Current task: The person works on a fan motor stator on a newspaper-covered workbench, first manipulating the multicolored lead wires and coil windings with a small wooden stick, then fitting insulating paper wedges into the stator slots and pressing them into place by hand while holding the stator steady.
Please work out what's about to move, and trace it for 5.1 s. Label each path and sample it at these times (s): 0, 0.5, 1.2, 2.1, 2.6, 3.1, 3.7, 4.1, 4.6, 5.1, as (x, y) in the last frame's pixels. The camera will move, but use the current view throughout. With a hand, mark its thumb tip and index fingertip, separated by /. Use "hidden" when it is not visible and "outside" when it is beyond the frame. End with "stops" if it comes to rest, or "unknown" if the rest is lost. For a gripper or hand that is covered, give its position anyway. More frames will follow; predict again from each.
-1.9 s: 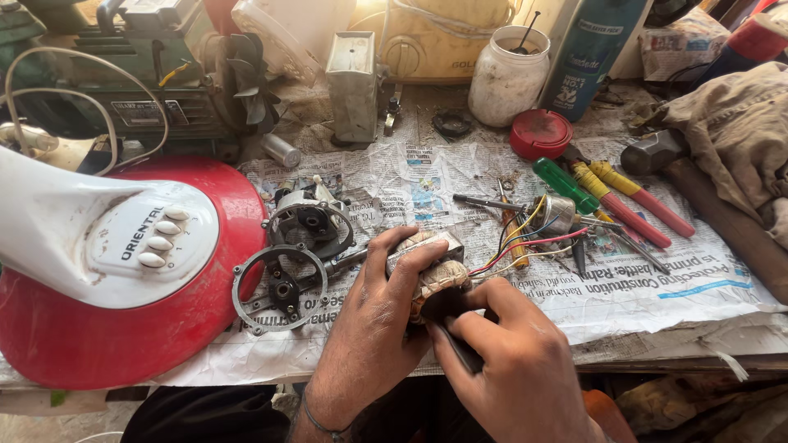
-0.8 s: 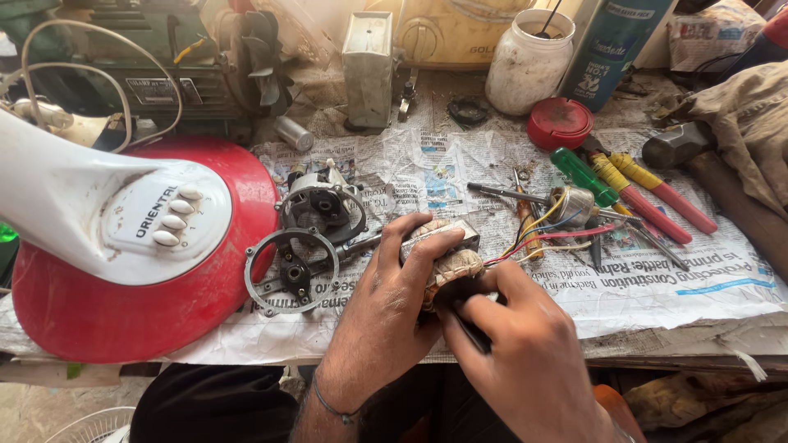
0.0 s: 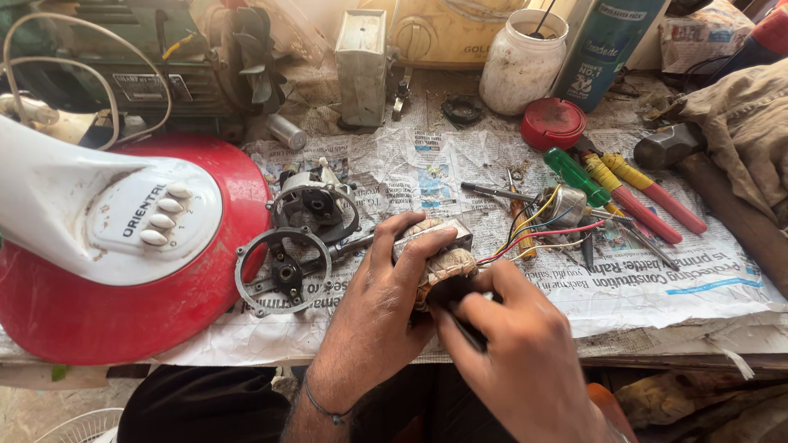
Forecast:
folded black paper strip: (461, 317) (460, 319) (458, 318) (458, 318) (459, 320) (458, 317) (453, 307) (451, 312) (464, 310) (481, 308)
left hand: (431, 316)/(448, 228) (432, 317)/(446, 231) (433, 318)/(448, 231) (433, 317)/(447, 231) (434, 319)/(446, 231) (434, 318)/(447, 230) (428, 304)/(460, 221) (420, 305)/(466, 224) (446, 295)/(434, 227) (453, 302)/(465, 223)
right hand: (441, 322)/(455, 312) (443, 326)/(456, 318) (443, 326)/(454, 315) (440, 324)/(454, 312) (442, 318)/(453, 308) (441, 314)/(452, 304) (442, 314)/(458, 308) (441, 319)/(453, 309) (449, 310)/(462, 296) (464, 311)/(474, 299)

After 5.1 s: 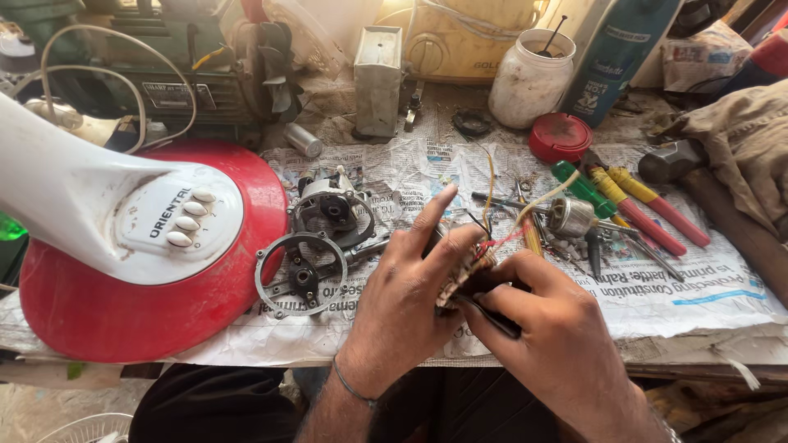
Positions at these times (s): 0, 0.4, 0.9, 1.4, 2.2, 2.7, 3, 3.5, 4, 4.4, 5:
folded black paper strip: (490, 315) (492, 321) (483, 323) (487, 328) (486, 322) (487, 326) (484, 321) (479, 323) (483, 323) (500, 305) (513, 293)
left hand: (462, 309)/(476, 232) (453, 317)/(478, 240) (443, 317)/(471, 237) (452, 315)/(475, 243) (450, 315)/(476, 242) (449, 312)/(473, 245) (448, 311)/(469, 241) (448, 304)/(471, 243) (446, 311)/(470, 242) (457, 312)/(471, 206) (471, 303)/(458, 199)
right hand: (473, 318)/(483, 306) (470, 321)/(474, 301) (462, 317)/(472, 303) (469, 323)/(475, 308) (463, 317)/(477, 306) (466, 324)/(478, 310) (467, 327)/(480, 314) (462, 326)/(475, 314) (464, 319)/(472, 305) (474, 305)/(483, 284) (482, 295)/(496, 279)

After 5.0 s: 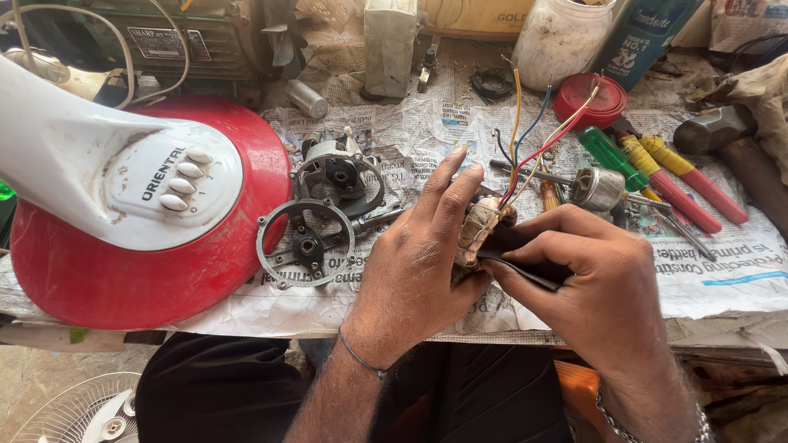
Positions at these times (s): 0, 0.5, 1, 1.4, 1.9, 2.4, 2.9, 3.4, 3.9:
folded black paper strip: (528, 268) (529, 269) (527, 268) (525, 272) (523, 279) (518, 293) (524, 298) (518, 289) (515, 293)
left hand: (483, 277)/(475, 166) (482, 278)/(477, 168) (484, 275)/(473, 165) (477, 280)/(470, 172) (477, 281)/(472, 173) (470, 275)/(471, 178) (474, 277)/(481, 184) (469, 284)/(478, 188) (476, 286)/(482, 182)
right hand: (495, 269)/(511, 253) (495, 272)/(509, 258) (493, 266)/(503, 247) (486, 271)/(492, 248) (489, 271)/(489, 248) (484, 276)/(486, 255) stops

